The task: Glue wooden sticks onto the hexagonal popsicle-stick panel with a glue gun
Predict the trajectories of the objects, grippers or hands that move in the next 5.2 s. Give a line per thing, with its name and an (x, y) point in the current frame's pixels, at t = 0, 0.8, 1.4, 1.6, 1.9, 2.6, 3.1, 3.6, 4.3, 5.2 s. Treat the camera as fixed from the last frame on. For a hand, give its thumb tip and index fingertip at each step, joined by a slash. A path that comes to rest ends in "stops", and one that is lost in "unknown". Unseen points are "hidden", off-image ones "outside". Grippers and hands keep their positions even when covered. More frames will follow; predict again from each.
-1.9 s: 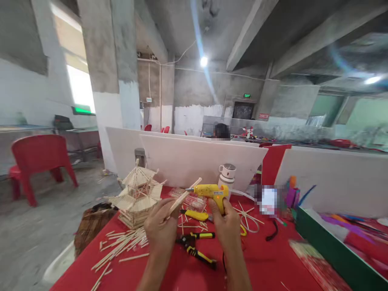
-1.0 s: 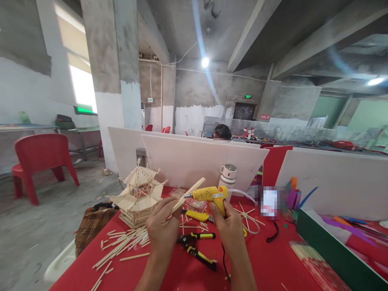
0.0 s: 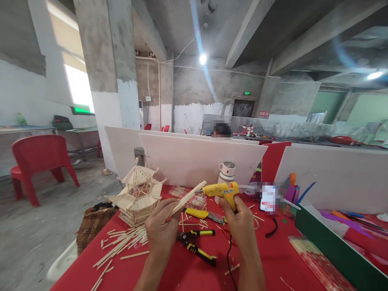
hexagonal wooden stick panel: (187, 198) (185, 199) (186, 199) (186, 198) (185, 199) (188, 186) (185, 206) (183, 219) (193, 212) (186, 197)
yellow hot glue gun: (224, 192) (215, 194) (230, 189) (226, 187) (223, 188) (240, 192) (237, 191) (224, 203) (237, 199) (223, 187)
left hand: (180, 206)/(183, 205) (179, 205)/(182, 205) (178, 207)/(182, 207) (176, 207)/(183, 206) (174, 208)/(181, 205) (190, 202)/(198, 197) (179, 205)/(177, 204) (181, 211)/(178, 209) (182, 218)/(184, 209) (179, 201)/(178, 209)
right hand: (220, 199)/(225, 205) (212, 202)/(216, 208) (226, 195)/(228, 204) (216, 198)/(220, 198) (215, 201)/(218, 197) (225, 194)/(230, 197) (221, 200)/(226, 194) (208, 218)/(215, 207) (218, 205)/(226, 203) (227, 192)/(224, 203)

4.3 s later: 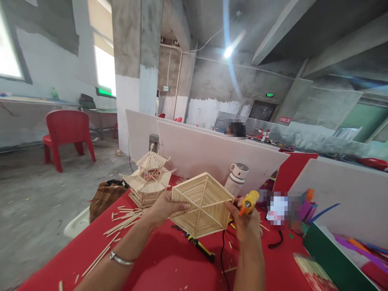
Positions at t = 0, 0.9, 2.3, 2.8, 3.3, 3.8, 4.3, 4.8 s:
hexagonal wooden stick panel: (201, 205) (195, 189) (192, 190) (190, 189) (189, 183) stops
yellow hot glue gun: (249, 202) (235, 187) (219, 186) (207, 189) (219, 189) (224, 188) stops
left hand: (190, 208)/(192, 200) (188, 192)/(186, 199) (189, 193)/(186, 198) (185, 191)/(185, 195) (183, 188)/(181, 196) (182, 188)/(182, 194) (177, 189)/(184, 188) (177, 188)/(183, 188)
right hand: (227, 203)/(235, 204) (239, 192)/(234, 203) (215, 191)/(215, 193) (203, 197)/(203, 195) (216, 194)/(215, 196) (220, 194)/(220, 196) (220, 194)/(219, 197) (222, 193)/(221, 201)

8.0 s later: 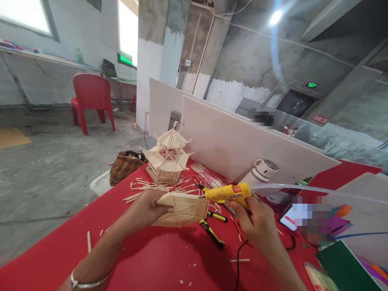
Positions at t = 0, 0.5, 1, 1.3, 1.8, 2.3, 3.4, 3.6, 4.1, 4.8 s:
yellow hot glue gun: (230, 193) (224, 192) (222, 191) (222, 191) (222, 192) (220, 192) (216, 199) (211, 200) (213, 201) (219, 203)
right hand: (233, 202)/(236, 204) (227, 201)/(231, 205) (225, 201)/(228, 204) (225, 201)/(228, 205) (224, 202)/(227, 204) (222, 203)/(227, 206) (216, 212)/(217, 210) (213, 211)/(214, 211) (214, 212)/(216, 212) (220, 215)/(221, 214)

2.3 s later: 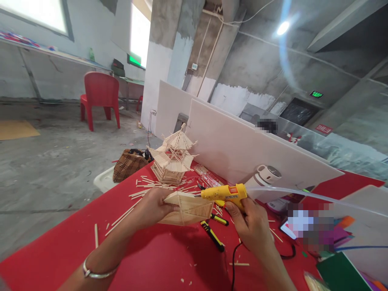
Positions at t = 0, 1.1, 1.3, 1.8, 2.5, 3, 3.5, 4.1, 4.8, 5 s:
hexagonal wooden stick panel: (185, 209) (190, 209) (189, 208) (189, 209) (189, 210) (188, 201) (191, 196) stops
yellow hot glue gun: (226, 193) (222, 200) (218, 200) (219, 201) (224, 204) (224, 202) (227, 208) (222, 208) (234, 212) (232, 212)
left hand: (178, 208)/(180, 207) (176, 208)/(176, 212) (175, 207)/(177, 211) (176, 208)/(177, 213) (178, 209)/(177, 213) (176, 202)/(179, 206) (177, 199)/(182, 202) (175, 198)/(182, 202) (173, 199)/(180, 202) (177, 199)/(179, 203)
right hand: (228, 203)/(231, 208) (222, 212)/(223, 210) (220, 210)/(220, 211) (221, 212)/(221, 212) (225, 215)/(226, 214) (225, 213)/(229, 223) (227, 218)/(228, 220) (220, 219)/(221, 217) (229, 222)/(231, 221) (219, 222)/(225, 223)

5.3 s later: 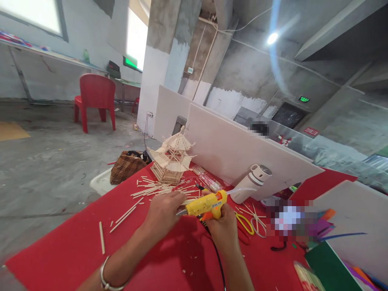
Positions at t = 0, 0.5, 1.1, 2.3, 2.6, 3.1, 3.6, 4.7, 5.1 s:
hexagonal wooden stick panel: (187, 201) (197, 200) (193, 189) (192, 193) (193, 194) (195, 197) (195, 198) stops
yellow hot glue gun: (207, 205) (241, 195) (240, 199) (227, 203) (228, 203) (227, 204) (226, 204) (225, 205) (224, 206)
left hand: (181, 204)/(183, 208) (191, 203)/(191, 192) (186, 194)/(184, 197) (188, 195)/(185, 195) (189, 196)/(186, 195) (191, 197)/(189, 196) stops
right hand: (204, 214)/(204, 205) (225, 198)/(231, 196) (241, 208)/(235, 209) (219, 209)/(221, 204) (220, 208)/(223, 202) (221, 209)/(223, 201) (223, 208)/(225, 200) (222, 209)/(226, 199) (220, 210)/(224, 200)

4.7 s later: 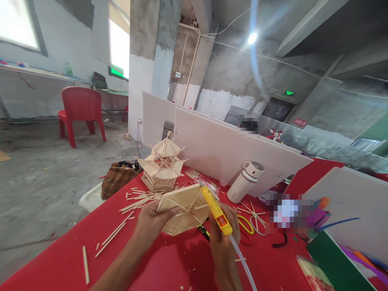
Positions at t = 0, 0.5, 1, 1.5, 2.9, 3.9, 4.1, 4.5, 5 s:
hexagonal wooden stick panel: (186, 209) (186, 209) (180, 201) (183, 200) (166, 261) (165, 266) stops
yellow hot glue gun: (216, 211) (215, 212) (199, 222) (193, 232) hidden (231, 282) outside stops
left hand: (181, 210)/(179, 207) (181, 210)/(180, 207) (172, 208)/(174, 209) (168, 210)/(173, 208) outside/(165, 280) outside/(136, 287) outside/(130, 274) (120, 261)/(120, 249) (122, 250)/(124, 242)
right hand: (214, 216)/(217, 205) (212, 217)/(215, 207) (196, 228)/(198, 215) (191, 238)/(192, 223) unknown

